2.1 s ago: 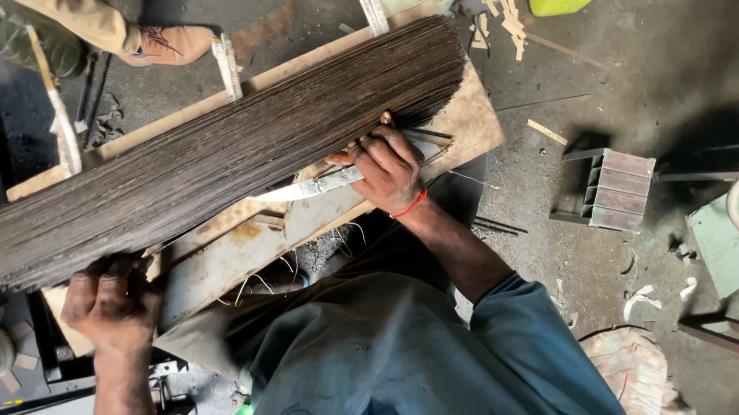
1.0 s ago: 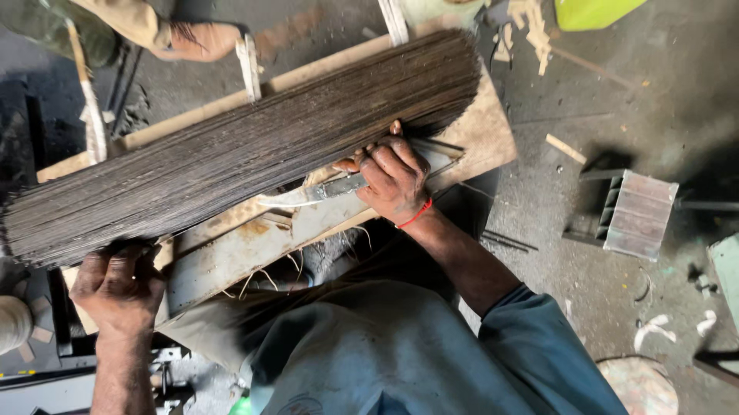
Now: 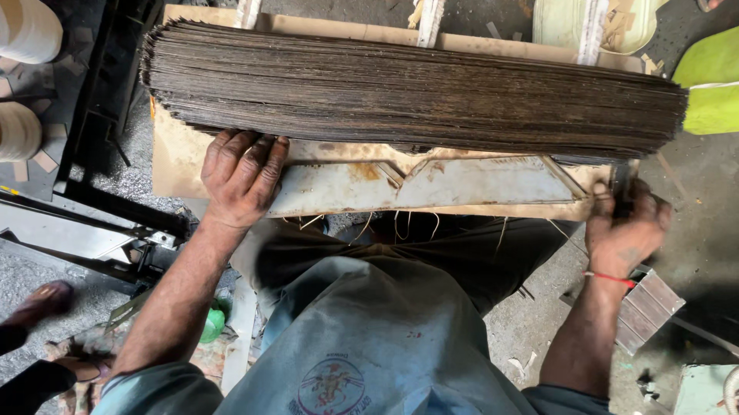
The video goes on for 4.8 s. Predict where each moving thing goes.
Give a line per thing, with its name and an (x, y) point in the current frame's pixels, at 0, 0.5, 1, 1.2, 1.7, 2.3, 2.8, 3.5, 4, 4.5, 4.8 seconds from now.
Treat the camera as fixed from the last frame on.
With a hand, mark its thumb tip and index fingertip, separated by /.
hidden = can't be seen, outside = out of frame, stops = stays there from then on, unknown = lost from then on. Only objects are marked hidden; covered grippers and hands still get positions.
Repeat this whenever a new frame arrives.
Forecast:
small flat metal blade: (621, 184) (603, 182) stops
notched steel lamination sheet: (398, 198) (398, 198) (398, 198) (398, 198) (398, 198) (398, 198) (389, 189) (397, 191) (387, 177) (392, 176) (387, 152)
left hand: (281, 155)/(283, 138) (274, 149)/(278, 134) (271, 169)/(275, 131) (250, 151)/(245, 125) (247, 143)/(238, 119) (247, 141)/(238, 119) (349, 215)/(357, 174) (313, 221)/(332, 194) (226, 169)/(165, 148) (239, 167)/(185, 145) (222, 163)/(213, 149)
right hand: (605, 194)/(634, 188) (477, 156)/(491, 152) (409, 207)/(405, 163) (413, 208)/(403, 164) (396, 169)/(402, 137) (413, 207)/(403, 160) (411, 202)/(403, 162) (439, 207)/(427, 189) (455, 185)/(441, 180) (458, 170)/(447, 165) (418, 165)/(406, 151)

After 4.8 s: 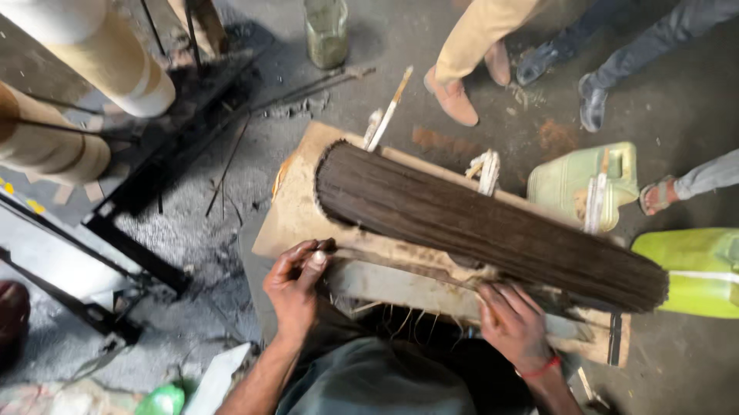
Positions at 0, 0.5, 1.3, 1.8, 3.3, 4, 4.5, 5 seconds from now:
notched steel lamination sheet: (450, 280) (399, 250) (430, 269) (415, 247) (362, 228) (357, 238) (358, 223) (419, 257)
left hand: (324, 256)/(318, 243) (311, 243)/(291, 213) (338, 240)/(298, 182) (328, 226)/(282, 184) (319, 239)/(303, 228) (315, 235)/(301, 224) (316, 231)/(297, 216) (310, 217)/(299, 216)
right hand: (481, 298)/(477, 285) (392, 244)/(391, 236) (382, 285)/(381, 275) (398, 263)/(399, 247) (364, 222)/(363, 217) (363, 251)/(367, 238) (372, 229)/(363, 215) (482, 285)/(501, 286)

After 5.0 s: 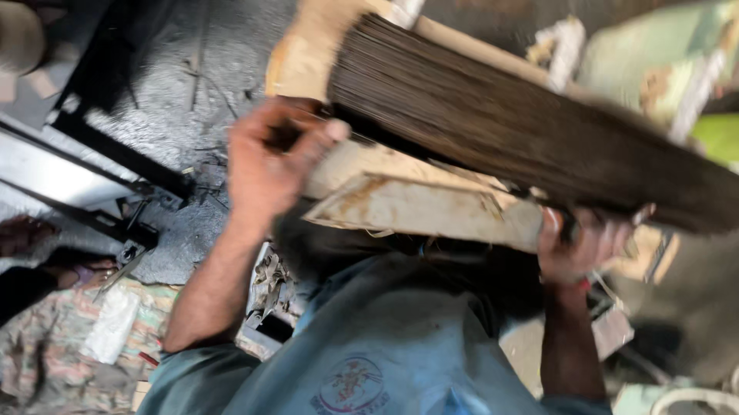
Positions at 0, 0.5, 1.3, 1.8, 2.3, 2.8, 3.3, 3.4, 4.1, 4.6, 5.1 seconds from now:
small flat metal blade: (658, 257) (658, 257) (658, 257) (656, 265) (569, 257) (574, 230) (554, 226) (548, 225) (610, 241) (654, 253) (654, 253)
notched steel lamination sheet: (473, 176) (504, 189) (533, 196) (542, 202) (555, 206) (546, 203) (542, 201) (539, 198) (521, 192) (513, 195) (505, 194)
left hand: (335, 132)/(318, 128) (313, 123)/(295, 126) (509, 202)/(532, 188) (518, 206)/(526, 192) (542, 229)/(526, 193) (528, 210)/(525, 193) (523, 207)/(528, 192) (520, 201)/(530, 190) (409, 167)/(417, 159) (416, 174)/(407, 170) (423, 176)/(420, 173)
right hand: (544, 205)/(566, 207) (573, 204)/(588, 213) (569, 217)/(595, 208) (649, 263)/(663, 252) (587, 277)/(598, 268) (601, 245)/(596, 225) (592, 251)/(581, 236) (590, 257)/(583, 244) (638, 241)/(649, 233) (594, 222)/(593, 225) (592, 226)/(593, 223)

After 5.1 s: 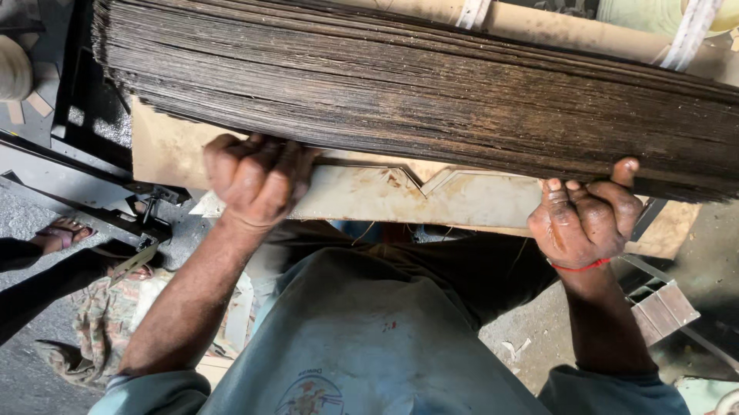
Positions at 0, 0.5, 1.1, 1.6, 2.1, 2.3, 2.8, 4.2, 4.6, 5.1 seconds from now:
notched steel lamination sheet: (423, 210) (423, 210) (423, 210) (417, 204) (398, 235) (402, 221) (471, 216) (575, 184) (592, 183) (594, 184)
left hand: (312, 149)/(294, 147) (316, 146)/(301, 139) (319, 161)/(304, 150) (353, 216)/(366, 154) (332, 246)/(341, 188) (297, 231)/(327, 186) (436, 217)/(495, 193) (591, 218)/(672, 192) (602, 220)/(681, 192) (631, 210)/(680, 195)
right hand: (552, 187)/(548, 184) (556, 176)/(553, 177) (441, 225)/(441, 178) (445, 226)/(442, 180) (464, 265)/(456, 238) (551, 266)/(552, 257) (593, 235)/(605, 231) (627, 200)/(651, 200) (636, 206)/(656, 200) (627, 201)/(654, 197)

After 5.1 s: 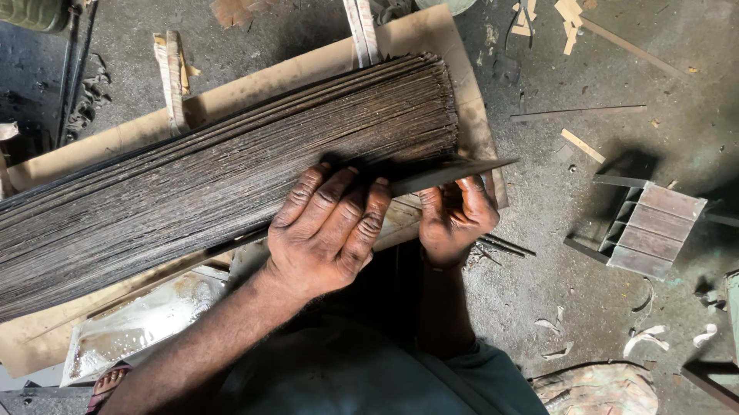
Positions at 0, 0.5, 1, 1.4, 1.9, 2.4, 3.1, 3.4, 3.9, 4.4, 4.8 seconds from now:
notched steel lamination sheet: (341, 197) (277, 227) (243, 234) (233, 235) (238, 246) (237, 238) (230, 240) (238, 242) (235, 241) (224, 227) hidden
left hand: (364, 210)/(381, 180) (361, 222)/(378, 177) (188, 274)/(161, 264) (178, 281)/(147, 262) (157, 274)/(139, 278) (165, 305)/(136, 273) (170, 270)/(154, 282) (167, 277)/(158, 279) (166, 284)/(164, 279) (172, 278)/(159, 272) (136, 266)/(134, 254)
right hand: (424, 179)/(444, 163) (454, 187)/(471, 184) (448, 181)/(450, 166) (450, 166)/(440, 168) (454, 173)/(447, 171) (444, 175)/(444, 173) (402, 189)/(421, 180) (393, 190)/(415, 186) (378, 191)/(397, 189) (359, 179)/(377, 177) (273, 293)/(239, 258)

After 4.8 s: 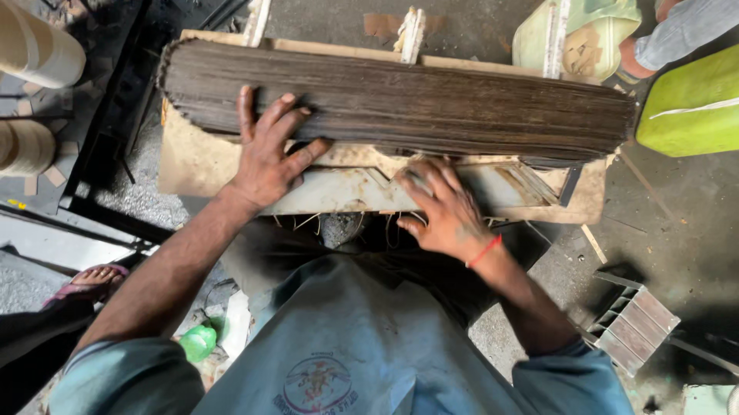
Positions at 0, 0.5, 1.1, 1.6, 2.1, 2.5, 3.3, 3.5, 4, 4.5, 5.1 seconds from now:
notched steel lamination sheet: (390, 198) (387, 198) (387, 200) (360, 171) (293, 154) (269, 138) (262, 128) (267, 124) (330, 136) (337, 141) (334, 135)
left hand: (319, 150)/(336, 138) (362, 225)/(382, 181) (298, 212)/(321, 183) (217, 178)/(211, 170) (231, 175)/(199, 150) (234, 146)/(178, 125) (228, 145)/(187, 132) (224, 152)/(191, 136) (238, 146)/(185, 128) (239, 143)/(185, 131) (234, 132)/(168, 122)
right hand: (404, 220)/(402, 179) (405, 214)/(399, 176) (431, 203)/(423, 185) (417, 186)/(403, 168) (299, 158)/(286, 146) (295, 142)/(287, 132) (283, 141)/(282, 131) (279, 147)/(275, 133) (256, 141)/(243, 119) stops

